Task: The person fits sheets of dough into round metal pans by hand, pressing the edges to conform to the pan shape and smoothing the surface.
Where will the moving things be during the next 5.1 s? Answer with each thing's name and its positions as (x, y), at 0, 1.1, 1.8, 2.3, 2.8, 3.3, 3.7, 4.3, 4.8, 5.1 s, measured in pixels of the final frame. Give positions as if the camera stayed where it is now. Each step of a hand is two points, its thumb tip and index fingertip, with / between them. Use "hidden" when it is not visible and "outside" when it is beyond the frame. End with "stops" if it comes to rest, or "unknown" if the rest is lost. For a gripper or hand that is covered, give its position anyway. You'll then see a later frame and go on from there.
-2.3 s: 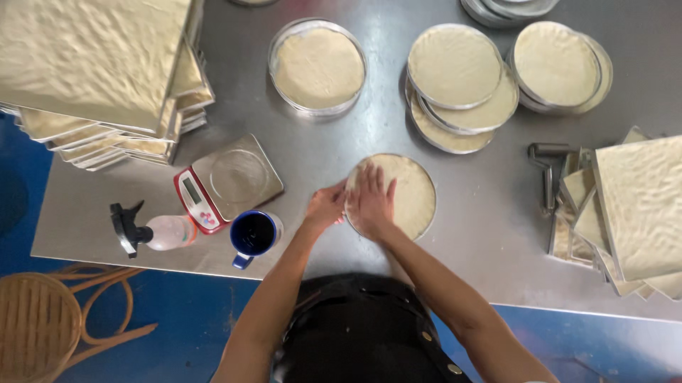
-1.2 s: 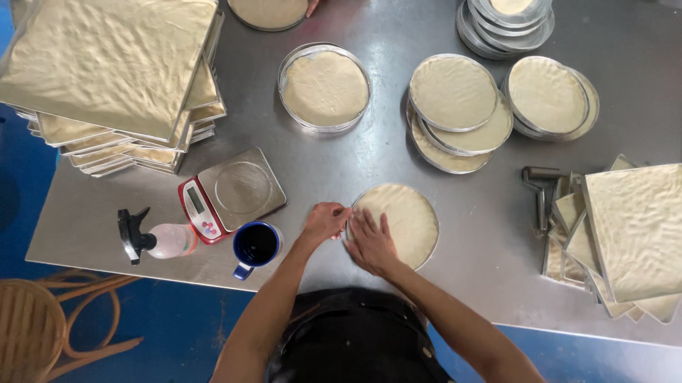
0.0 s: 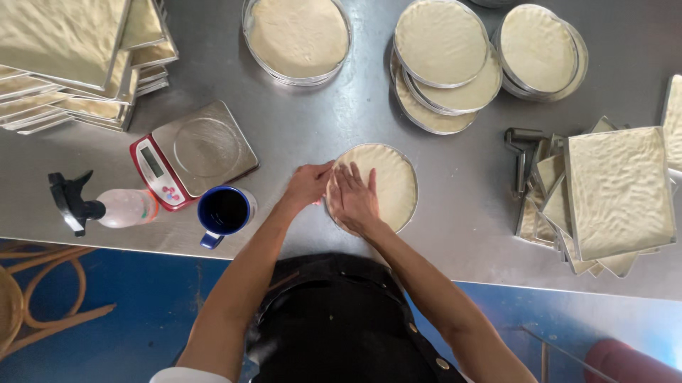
round metal pan with dough: (372, 189) (372, 185) (374, 194) (373, 181) (374, 181) (375, 183) (375, 182) (373, 184) (389, 182) (440, 143)
left hand: (332, 169)/(336, 162) (331, 168)/(332, 158) (336, 177)/(334, 158) (392, 209)/(390, 176) (335, 155)/(319, 132) (376, 190)/(379, 187) (371, 192)/(377, 186) (364, 185)/(368, 172) (318, 163)/(314, 145) (322, 162)/(312, 140)
right hand: (333, 188)/(339, 168) (331, 207)/(329, 183) (403, 171)/(409, 158) (414, 191)/(418, 178) (416, 192)/(419, 192) (416, 190)/(419, 193) (416, 191)/(419, 195) (415, 192)/(418, 196) (435, 195)/(439, 186) (485, 162)/(484, 155)

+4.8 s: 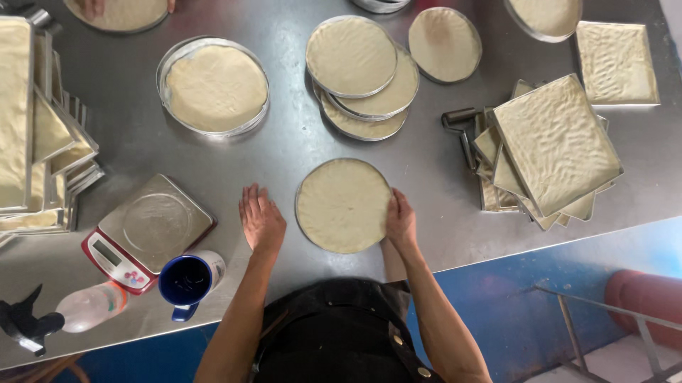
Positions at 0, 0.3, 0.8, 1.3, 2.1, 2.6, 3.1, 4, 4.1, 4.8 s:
round metal pan with dough: (344, 205) (378, 155) (401, 119) (439, 59) stops
round metal pan with dough: (214, 86) (214, 86) (214, 86) (212, 99) (325, 223) (325, 223) (327, 200) (331, 225) (332, 229) (330, 213)
left hand: (272, 208)/(263, 193) (276, 206)/(260, 188) (259, 193)/(250, 188) (213, 137)/(222, 143) (286, 217)/(285, 207) (282, 221)/(293, 216) (288, 216)/(294, 223) (288, 229)/(291, 211) (288, 230)/(291, 213) (287, 223)/(287, 204)
right hand: (392, 202)/(394, 192) (425, 159)/(423, 152) (440, 144)/(431, 141) (427, 114)/(440, 101) (300, 249)/(297, 220) (298, 225)/(297, 203) (304, 214)/(304, 184) (312, 230)/(312, 204) (314, 224)/(316, 198) (320, 228)/(323, 202)

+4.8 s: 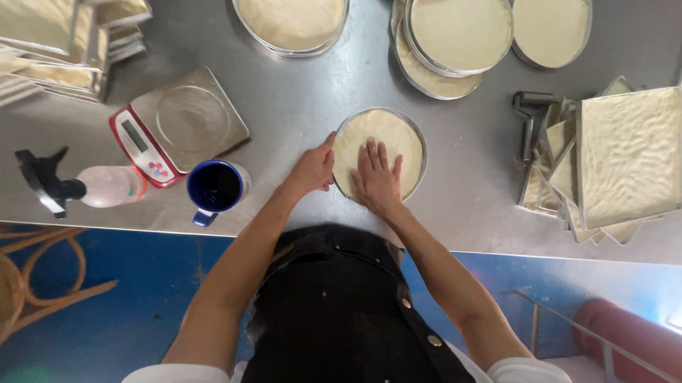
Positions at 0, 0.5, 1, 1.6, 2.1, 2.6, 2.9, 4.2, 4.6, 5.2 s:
round metal pan with dough: (378, 156) (378, 159) (381, 157) (377, 158) (377, 182) (380, 171) (381, 165) (373, 166) (378, 167) (398, 157)
left hand: (331, 153)/(336, 134) (331, 152)/(336, 133) (332, 150)/(337, 138) (330, 149)/(334, 136) (336, 157)/(341, 152) (334, 151)/(338, 157) (333, 151)/(338, 143) (328, 149)/(333, 142) (331, 148)/(333, 148) (336, 155)/(338, 159)
right hand: (359, 170)/(370, 145) (355, 145)/(366, 120) (339, 170)/(339, 146) (344, 133)/(353, 114) (338, 174)/(343, 152) (340, 164)/(342, 147) (333, 172)/(338, 146) (340, 152)/(347, 130) (338, 169)/(338, 145) (336, 185)/(336, 167)

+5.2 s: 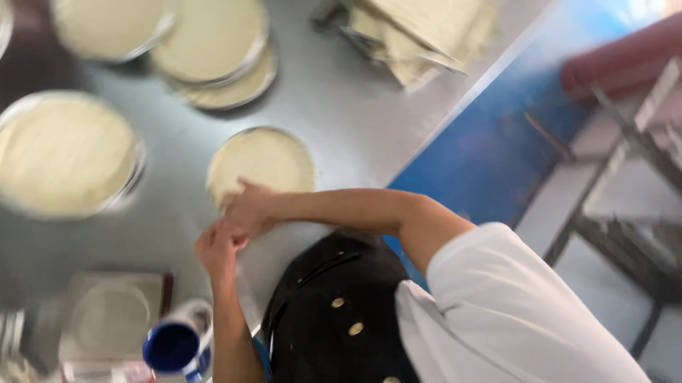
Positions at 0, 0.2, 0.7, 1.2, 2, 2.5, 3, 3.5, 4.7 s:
round metal pan with dough: (261, 177) (258, 183) (254, 191) (271, 188) (259, 193) (258, 204) (260, 205) (265, 205) (261, 199)
left hand: (224, 224)/(231, 223) (222, 226)/(217, 225) (248, 224)/(240, 220) unknown
right hand: (245, 244)/(236, 229) (254, 249)/(234, 235) (243, 260)/(219, 240) (262, 250)/(241, 239) (236, 227)/(226, 208) (227, 207)/(225, 194) (230, 200)/(229, 198) (231, 196)/(243, 185) (242, 205)/(234, 176)

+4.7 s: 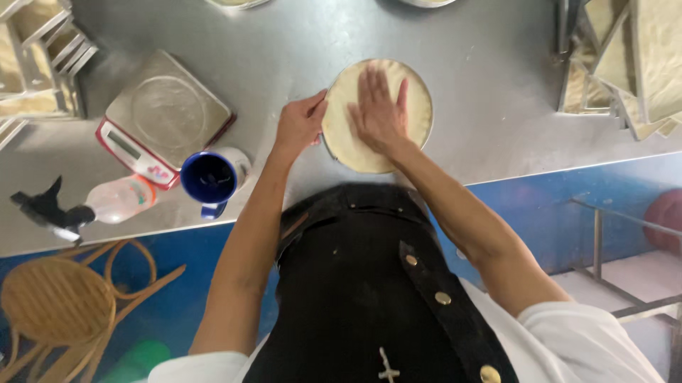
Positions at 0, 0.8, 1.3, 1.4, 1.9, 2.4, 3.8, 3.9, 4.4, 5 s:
round metal pan with dough: (377, 116) (386, 124) outside outside outside stops
round metal pan with dough: (239, 2) (239, 2) outside outside (352, 58) (355, 95) (363, 98) (361, 97) (360, 100) (365, 119)
left hand: (326, 103)/(330, 94) (292, 18)/(257, 1) (251, 34)/(227, 11) (263, 52)/(245, 26) (297, 80)/(295, 76) (297, 92)/(300, 83) (304, 94)/(304, 90) (304, 93)/(305, 83) (303, 98)/(308, 89) (313, 106)/(316, 94)
right hand: (349, 105)/(359, 73) (437, 109)/(443, 109) outside outside (315, 126)/(308, 89) (310, 123)/(308, 93) (317, 114)/(313, 89) (313, 129)/(310, 98) (318, 87)/(326, 57) (326, 132)/(327, 103)

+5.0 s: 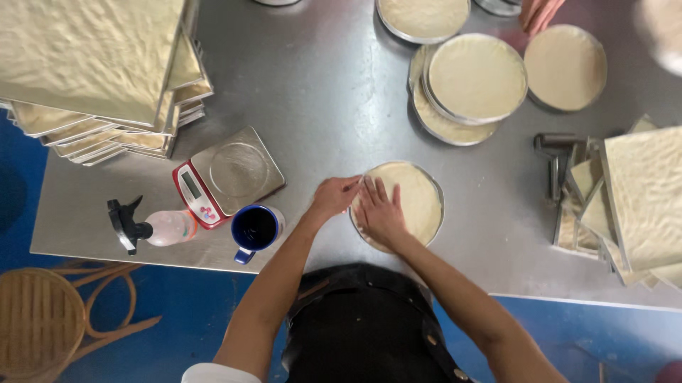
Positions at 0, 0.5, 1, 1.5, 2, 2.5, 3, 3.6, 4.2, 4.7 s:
round metal pan with dough: (396, 206) (395, 194) (395, 188) (393, 202) (395, 206) (390, 200) (390, 201) (384, 205) (383, 207) (388, 213)
left hand: (358, 186)/(361, 178) (352, 176)/(354, 171) (351, 176)/(356, 170) (355, 180)/(358, 179) (351, 181)/(354, 179) (350, 180)/(353, 176) (349, 181)/(352, 178) (338, 180)/(341, 183) (344, 186)/(346, 182) (348, 194)/(345, 187)
right hand: (361, 210)/(366, 187) (353, 204)/(353, 184) (363, 177)/(369, 159) (354, 199)/(363, 178) (351, 206)/(353, 185) (353, 193)/(359, 173) (351, 208)/(352, 182) (341, 220)/(341, 194) (356, 190)/(363, 169) (359, 213)/(368, 187)

